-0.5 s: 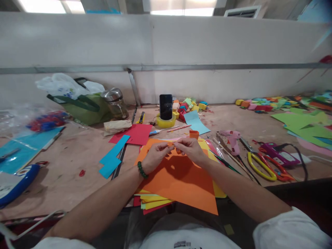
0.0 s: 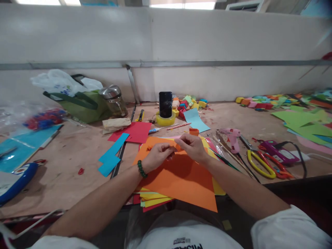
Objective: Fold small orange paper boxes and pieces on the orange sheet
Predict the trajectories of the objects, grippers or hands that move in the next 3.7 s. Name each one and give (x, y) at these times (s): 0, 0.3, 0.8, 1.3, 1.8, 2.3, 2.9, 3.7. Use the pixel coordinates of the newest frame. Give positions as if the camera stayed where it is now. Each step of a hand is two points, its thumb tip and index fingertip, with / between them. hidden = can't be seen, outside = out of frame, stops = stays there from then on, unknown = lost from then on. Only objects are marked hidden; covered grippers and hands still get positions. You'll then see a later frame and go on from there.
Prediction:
small folded orange paper piece: (177, 147) (172, 143) (172, 143) (171, 141) (175, 145) (175, 144) (172, 144) (172, 149)
left hand: (179, 149)/(175, 155) (177, 150)/(173, 154) (176, 147)/(172, 154) (174, 143)/(173, 150) (176, 145)/(175, 154) (172, 146)/(174, 144) (173, 149)/(169, 151) (175, 152)/(174, 156)
right hand: (175, 140)/(180, 148) (174, 144)/(171, 143) (175, 147)/(172, 151) (174, 146)/(172, 145) (176, 144)/(174, 146) (178, 139)/(176, 140) (174, 144)/(173, 148) (174, 146)/(177, 150)

